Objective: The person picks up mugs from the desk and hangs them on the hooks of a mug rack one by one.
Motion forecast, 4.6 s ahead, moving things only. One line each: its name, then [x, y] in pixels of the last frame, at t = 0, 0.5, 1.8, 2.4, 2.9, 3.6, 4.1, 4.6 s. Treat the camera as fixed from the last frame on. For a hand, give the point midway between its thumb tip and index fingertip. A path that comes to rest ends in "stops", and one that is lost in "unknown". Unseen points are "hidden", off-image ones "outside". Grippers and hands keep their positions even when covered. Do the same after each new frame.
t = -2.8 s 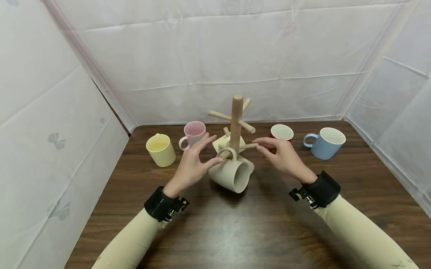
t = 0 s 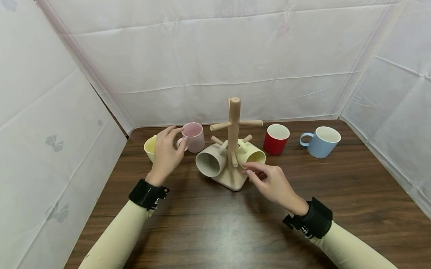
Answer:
pale yellow mug: [152, 149] [152, 149] [163, 152] [162, 154] [163, 155] [181, 168] [201, 184] [222, 191]
left hand: [178, 134] [163, 139] [157, 140] [154, 144] [152, 147] [167, 163] [189, 182] [209, 193]
right hand: [240, 170] [240, 172] [243, 175] [243, 175] [243, 176] [242, 173] [238, 179] [238, 185]

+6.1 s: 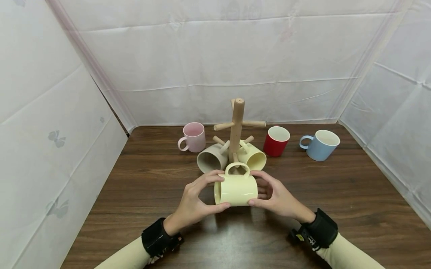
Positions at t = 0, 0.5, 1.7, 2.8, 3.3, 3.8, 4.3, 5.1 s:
pale yellow mug: [236, 189] [239, 182] [238, 176] stops
left hand: [220, 193] [220, 188] [223, 184] [220, 179] [220, 178] [220, 177] [221, 176] [225, 154]
right hand: [244, 189] [247, 179] [247, 169] [245, 171] [245, 171] [246, 171] [246, 174] [252, 140]

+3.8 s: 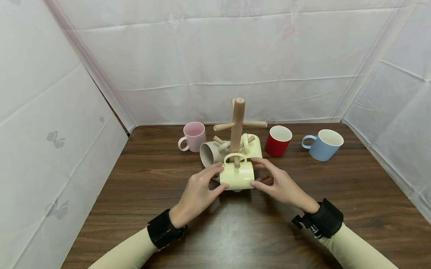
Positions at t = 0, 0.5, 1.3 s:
left hand: [220, 178] [221, 177] [225, 155]
right hand: [247, 172] [246, 175] [253, 141]

